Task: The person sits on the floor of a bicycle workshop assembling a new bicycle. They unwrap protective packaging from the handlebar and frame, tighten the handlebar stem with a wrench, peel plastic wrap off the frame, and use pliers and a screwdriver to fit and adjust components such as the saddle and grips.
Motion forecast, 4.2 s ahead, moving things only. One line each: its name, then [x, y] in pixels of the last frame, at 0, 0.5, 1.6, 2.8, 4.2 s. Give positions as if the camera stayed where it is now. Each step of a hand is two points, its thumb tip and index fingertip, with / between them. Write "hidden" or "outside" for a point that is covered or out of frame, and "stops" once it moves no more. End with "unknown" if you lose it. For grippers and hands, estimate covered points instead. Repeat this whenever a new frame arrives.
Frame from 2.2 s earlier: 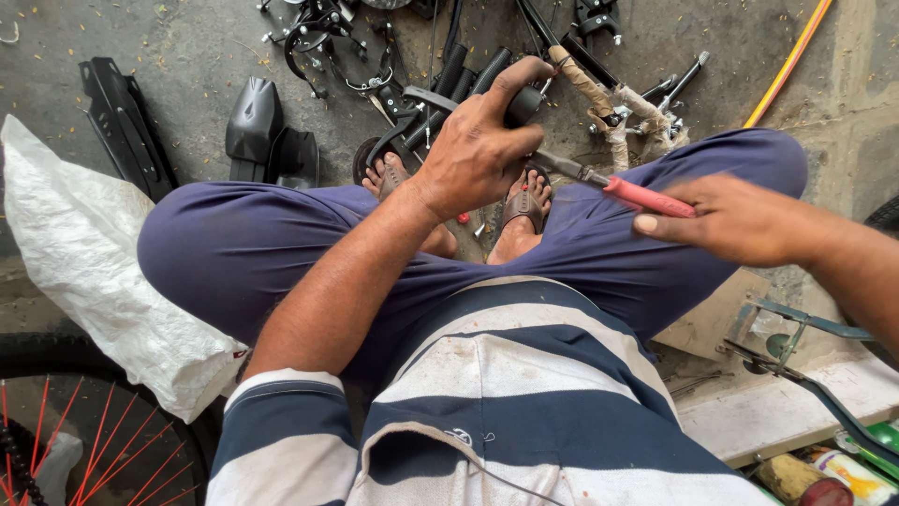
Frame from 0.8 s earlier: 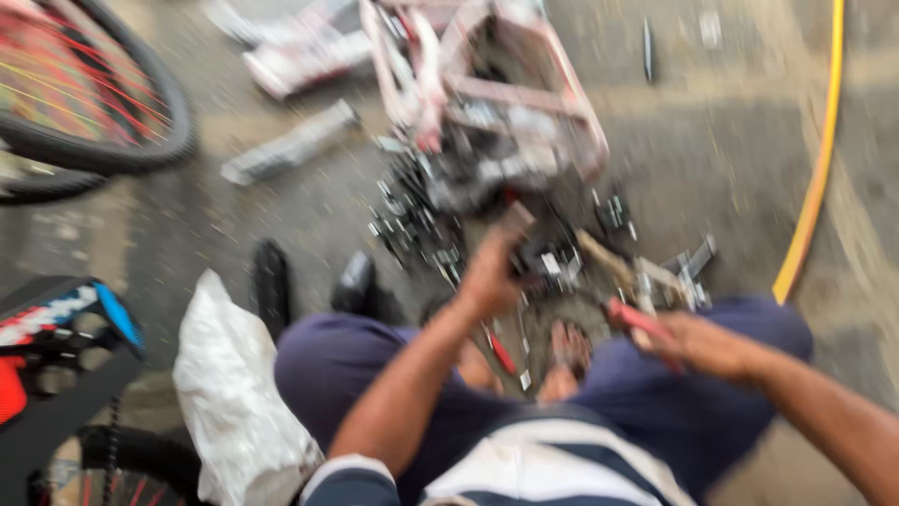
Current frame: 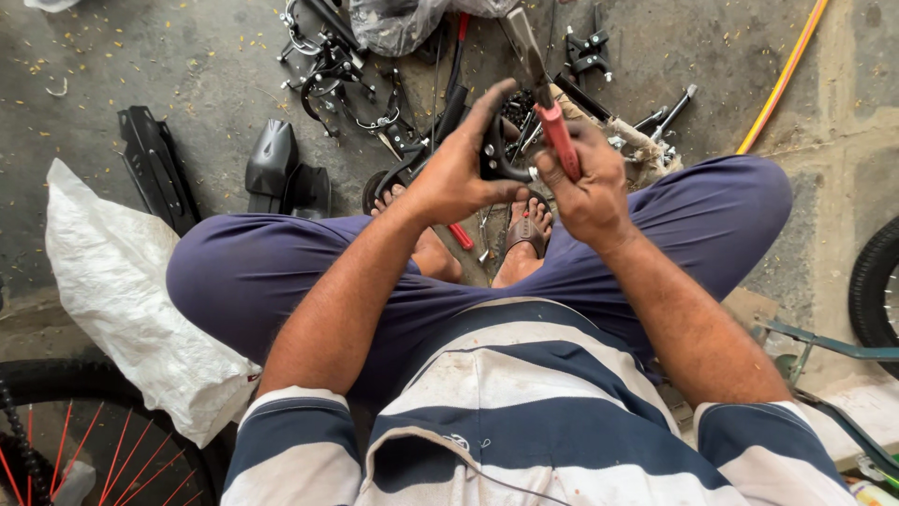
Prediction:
red-handled pliers: [546, 105] [550, 117] [552, 181] [533, 183] [630, 25]
black brake lever: [497, 155] [481, 152] [447, 173] [486, 117] [472, 45]
left hand: [526, 201]/[512, 78] [524, 197]/[507, 78] [493, 162]/[511, 117] [490, 144]/[511, 96] [460, 113]/[444, 82]
right hand: [536, 161]/[539, 153] [534, 168]/[537, 160] [549, 223]/[539, 185] [527, 227]/[531, 235] [602, 28]/[613, 41]

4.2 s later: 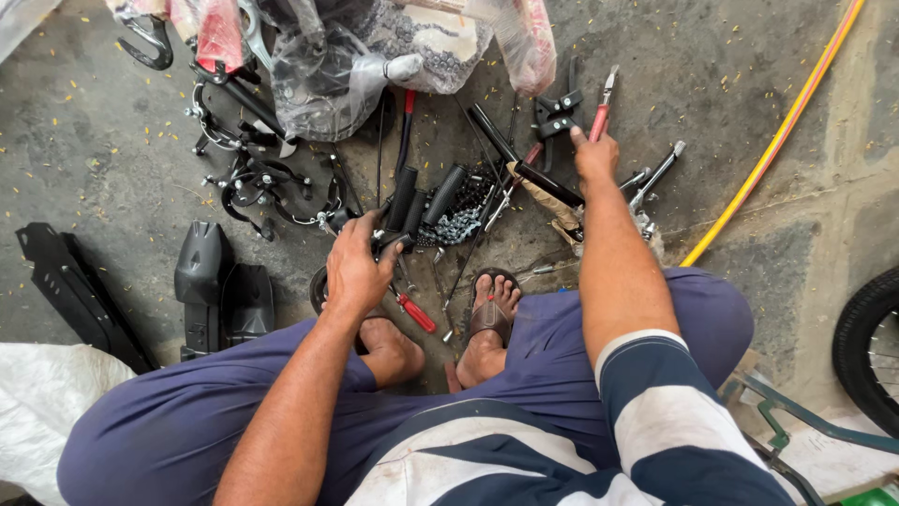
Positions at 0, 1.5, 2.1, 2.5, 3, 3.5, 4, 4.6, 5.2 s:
red-handled pliers: [603, 108] [487, 303] [508, 362] [491, 397] [498, 373] [498, 409] [500, 385] [484, 336] [447, 249]
black brake lever: [385, 242] [416, 344] stops
black brake lever: [556, 115] [422, 178] [448, 272] [423, 327] [453, 300] [426, 352] [411, 323] [447, 285] [352, 234]
left hand: [398, 245]/[377, 210] [382, 300]/[373, 263] [404, 380]/[427, 348] [397, 451]/[437, 453] [423, 367]/[437, 352] [420, 426]/[444, 455] [400, 472]/[390, 389] [421, 330]/[419, 321] [361, 259]/[318, 227]
right hand: [569, 112]/[584, 121] [467, 328]/[467, 327] [497, 408]/[503, 353] [495, 433]/[486, 391] [501, 425]/[508, 395] [508, 453]/[490, 409] [501, 438]/[499, 398] [479, 385]/[489, 382] [434, 299]/[457, 269]

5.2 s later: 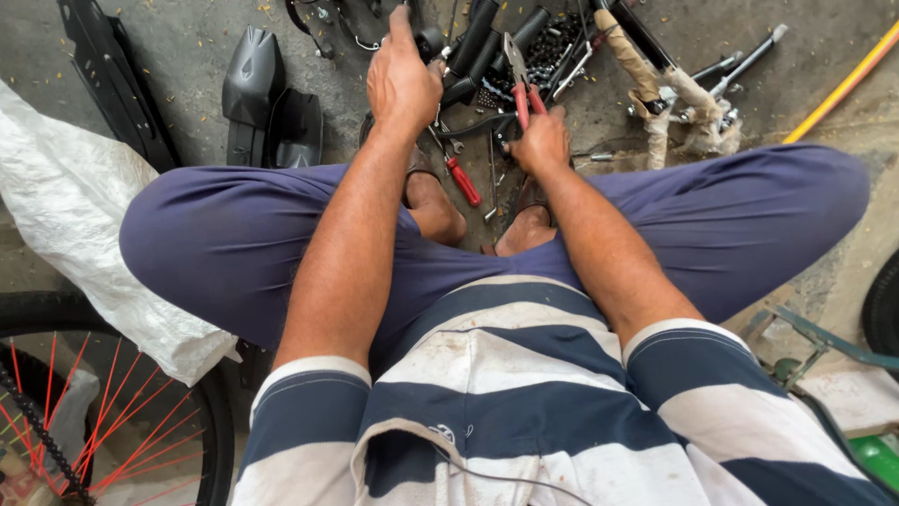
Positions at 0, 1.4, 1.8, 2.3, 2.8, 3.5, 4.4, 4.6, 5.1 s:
red-handled pliers: [523, 87] [661, 28] [651, 24] [594, 109] [584, 105] [587, 143] [548, 101] [537, 82] [509, 92]
black brake lever: [492, 126] [559, 82] [541, 96] [525, 81] [529, 93] [494, 104] [478, 30] outside outside
black brake lever: [427, 45] [390, 51] stops
left hand: [444, 55]/[406, 1] [520, 110]/[548, 66] [563, 139]/[557, 78] [538, 108]/[522, 56] [530, 108]/[531, 61] [514, 81]/[507, 56] [493, 59]/outside outside outside
right hand: [498, 144]/[527, 115] [598, 119]/[600, 89] [590, 117]/[598, 73] [570, 180]/[583, 138] [558, 178]/[564, 157] [566, 221]/[565, 197] [541, 158]/[543, 146] [518, 118]/[532, 113] [451, 179]/[453, 171]

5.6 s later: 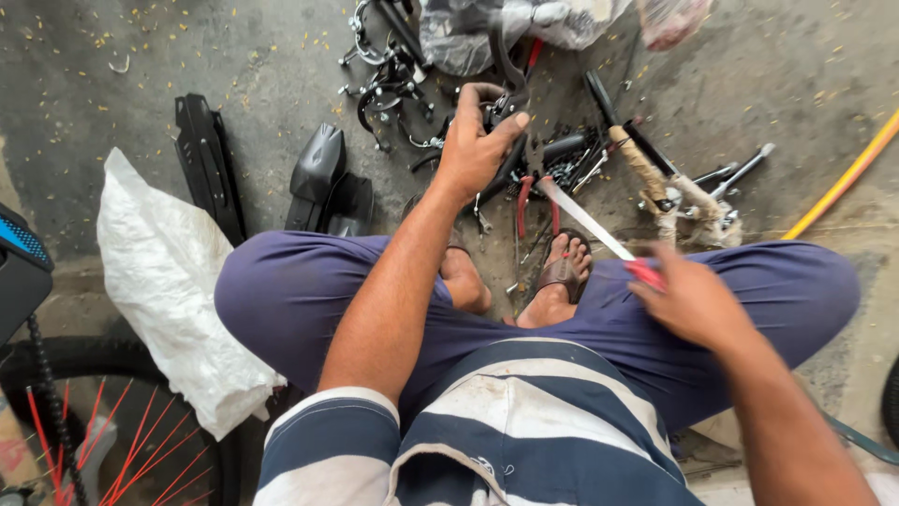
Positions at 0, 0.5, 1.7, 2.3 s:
black brake lever: [508, 91] [515, 123] [529, 150] [510, 142]
red-handled screwdriver: [615, 247] [614, 251] [605, 276] [609, 263]
left hand: [524, 118]/[503, 97] [529, 145]/[499, 128] [526, 170]/[510, 143] [523, 174]/[490, 146]
right hand: [626, 286]/[642, 244] [642, 330]/[648, 297] [627, 346]/[633, 309] [626, 325]/[642, 292]

